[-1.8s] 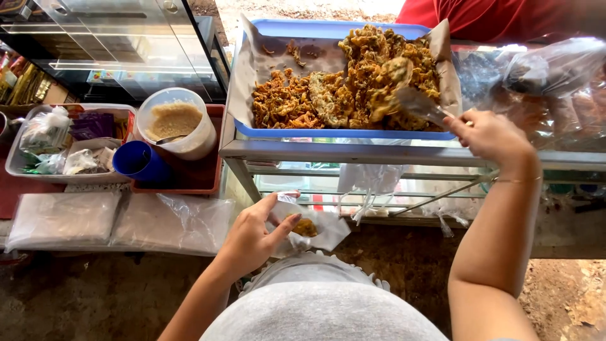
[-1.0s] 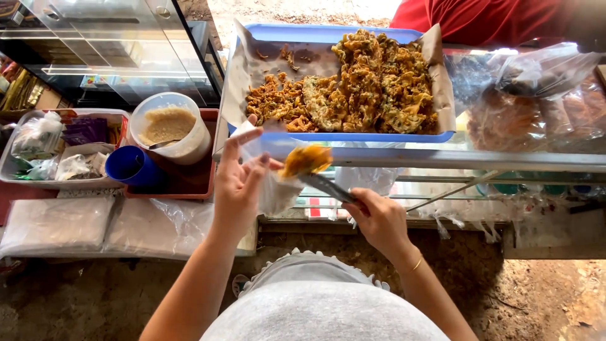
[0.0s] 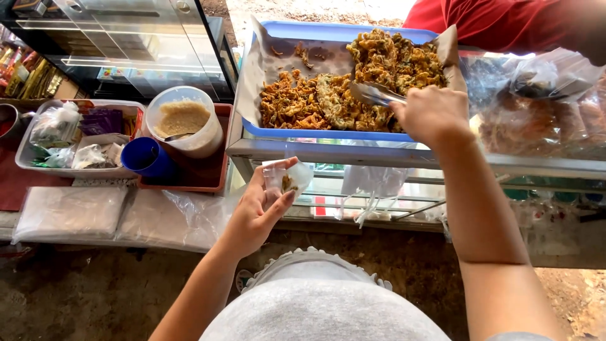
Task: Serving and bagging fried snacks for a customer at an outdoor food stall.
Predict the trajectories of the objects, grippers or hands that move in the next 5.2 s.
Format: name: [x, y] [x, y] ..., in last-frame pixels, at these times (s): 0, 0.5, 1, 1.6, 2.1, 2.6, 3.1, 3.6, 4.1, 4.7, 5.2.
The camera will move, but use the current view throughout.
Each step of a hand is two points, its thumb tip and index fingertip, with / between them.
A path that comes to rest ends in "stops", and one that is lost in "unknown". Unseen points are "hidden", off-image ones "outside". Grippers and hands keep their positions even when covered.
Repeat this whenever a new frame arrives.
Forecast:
metal tongs with red handles: [388, 99] [382, 84] [375, 87] [381, 83] [409, 18] [347, 27] [316, 83] [363, 72] [416, 85] [412, 90] [390, 95]
clear plastic bag of fritters: [289, 182] [294, 207] [284, 197] [280, 174] [315, 124] [290, 99] [279, 91] [285, 96] [284, 126] [282, 158] [284, 158]
pale golden fritter: [335, 100] [335, 100] [324, 97] [337, 82] outside outside [269, 69] [278, 101] hidden hidden hidden
browned fritter: hidden hidden hidden hidden hidden hidden hidden hidden [368, 80] [356, 84] [334, 56]
left hand: [290, 195]/[289, 162] [291, 201]/[293, 169] [287, 194]/[291, 166] [285, 158]/[286, 128] outside outside outside outside [267, 54]/[289, 44] [263, 115]/[286, 100] [267, 106]/[287, 93]
right hand: [390, 104]/[417, 120] [383, 85]/[422, 92] [383, 83]/[396, 91] [390, 91]/[399, 89] [414, 40]/[413, 49] [343, 51]/[347, 60] [329, 102]/[331, 100] [370, 88]/[393, 73] [419, 91]/[439, 95] [421, 92]/[437, 103] [403, 106]/[409, 107]

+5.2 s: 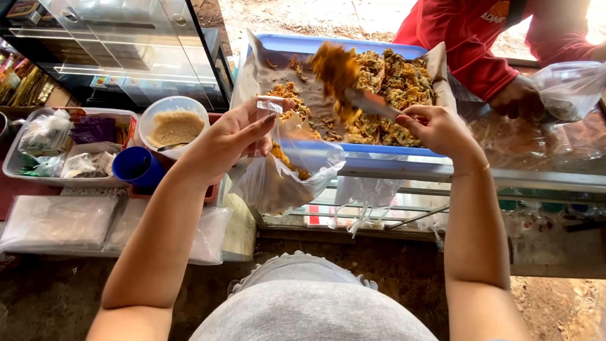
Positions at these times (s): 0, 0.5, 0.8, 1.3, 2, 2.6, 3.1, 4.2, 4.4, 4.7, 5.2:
metal tongs with red handles: [383, 110] [336, 179] [346, 183] [410, 80] [405, 75] [323, 158] [352, 172] [328, 221] [328, 214] [335, 216] outside
clear plastic bag of fritters: [284, 169] [275, 169] [278, 174] [295, 172] [290, 173] [282, 169] [277, 167] [276, 200] [280, 192] [279, 199] [296, 164]
browned fritter: [336, 74] [290, 133] [297, 176] hidden hidden hidden hidden hidden hidden hidden hidden
oblong golden fritter: hidden hidden [395, 74] [394, 73] [376, 49] [303, 100] [290, 138] [285, 197] [297, 184] [299, 191] [296, 161]
left hand: [270, 119]/[288, 106] [260, 106]/[269, 94] [288, 133]/[301, 120] [279, 128]/[293, 112] [284, 113]/[300, 102] [270, 71]/[275, 66] [270, 85]/[281, 76] [286, 127]/[298, 118] [287, 128]/[297, 118] [282, 126]/[296, 118] [272, 131]/[289, 112]
right hand: [396, 120]/[401, 121] [352, 195]/[353, 187] [357, 195]/[365, 183] [414, 88]/[434, 112] [406, 92]/[417, 103] [329, 179]/[329, 181] [362, 186]/[369, 178] [332, 237]/[344, 217] [333, 234]/[346, 212] [345, 230]/[352, 206] [434, 15]/[460, 6]

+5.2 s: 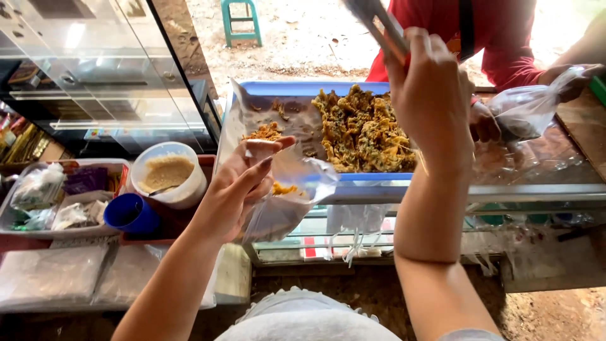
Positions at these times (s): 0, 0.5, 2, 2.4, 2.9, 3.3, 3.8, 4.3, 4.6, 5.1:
metal tongs with red handles: [386, 33] [456, 119] [429, 142] [430, 127] [401, 138] [392, 149] [360, 80] [333, 134] [342, 114] [338, 118]
clear plastic bag of fritters: [287, 194] [289, 213] [295, 205] [293, 207] [293, 193] [292, 125] [293, 123] [288, 125] [288, 129] [283, 133]
oblong golden fritter: [285, 189] [290, 208] [299, 204] [299, 206] [299, 187] hidden hidden hidden hidden hidden
long golden fritter: hidden [393, 141] [393, 141] [393, 141] [364, 136] [358, 101] [348, 41] [301, 116] [306, 108] [287, 109]
left hand: [263, 167]/[276, 150] [256, 181]/[270, 165] [272, 179]/[289, 168] [271, 177]/[288, 167] [260, 146]/[284, 135] [266, 11]/[296, 8] [297, 59]/[302, 50] [292, 61]/[289, 52] [313, 71]/[307, 64] [293, 69]/[290, 69]
right hand: [387, 61]/[407, 52] [459, 145]/[480, 134] [431, 140]/[442, 162] [429, 136]/[440, 135] [407, 148]/[418, 145] [402, 155]/[411, 152] [365, 109]/[361, 101] [346, 142]/[349, 132] [354, 126]/[361, 109] [344, 127]/[343, 114]

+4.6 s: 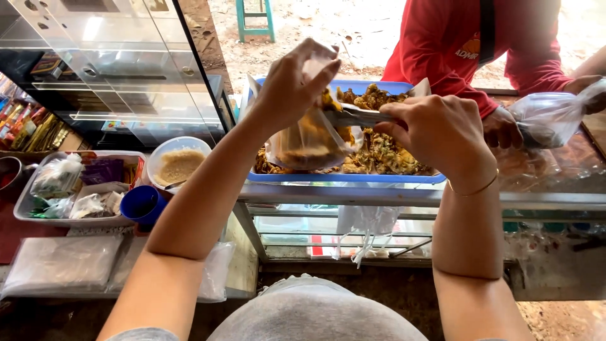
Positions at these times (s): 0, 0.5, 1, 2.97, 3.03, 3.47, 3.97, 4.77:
metal tongs with red handles: [365, 117] [359, 120] [388, 115] [380, 130] [380, 130] [380, 130] [380, 130] hidden
clear plastic bag of fritters: [308, 131] [303, 134] [310, 128] [482, 77] [487, 78] hidden hidden hidden
long golden fritter: [327, 109] [306, 109] [320, 119] hidden hidden hidden hidden hidden
left hand: [338, 73]/[331, 65] [317, 70]/[313, 69] [321, 56]/[318, 59] [294, 198]/[304, 158] [287, 210]/[294, 170] [271, 265]/[274, 235] [232, 334]/[233, 298] outside
right hand: [377, 130]/[385, 113] [365, 130]/[364, 116] [387, 135]/[392, 123] [542, 0]/[526, 23] outside/[532, 24] unknown

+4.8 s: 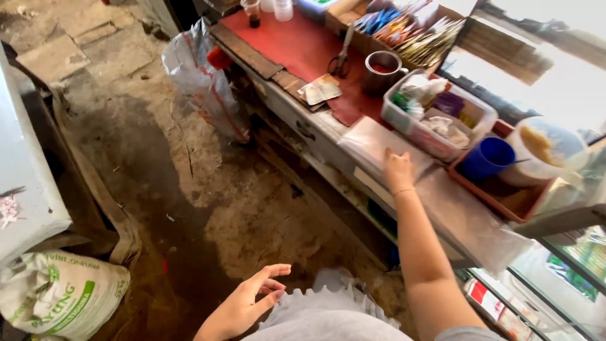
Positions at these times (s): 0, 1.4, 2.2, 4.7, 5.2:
small clear plastic bag: [379, 147] [134, 29] outside outside outside
left hand: [282, 290]/[288, 266] [111, 42]/[121, 28] outside outside outside
right hand: [392, 159]/[387, 155] [147, 31]/[147, 30] outside outside outside

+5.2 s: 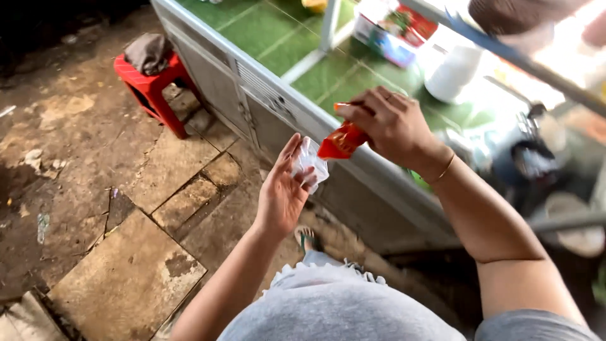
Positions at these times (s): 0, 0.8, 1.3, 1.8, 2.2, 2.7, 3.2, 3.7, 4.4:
small clear plastic bag: [310, 164] [366, 336] outside outside outside outside outside hidden hidden
red sauce pouch: [343, 138] [424, 334] outside outside outside hidden hidden outside hidden
left hand: [288, 157]/[298, 135] [355, 284]/[390, 294] outside outside outside outside unknown
right hand: [353, 122]/[340, 107] [400, 310]/[410, 314] outside outside outside outside unknown

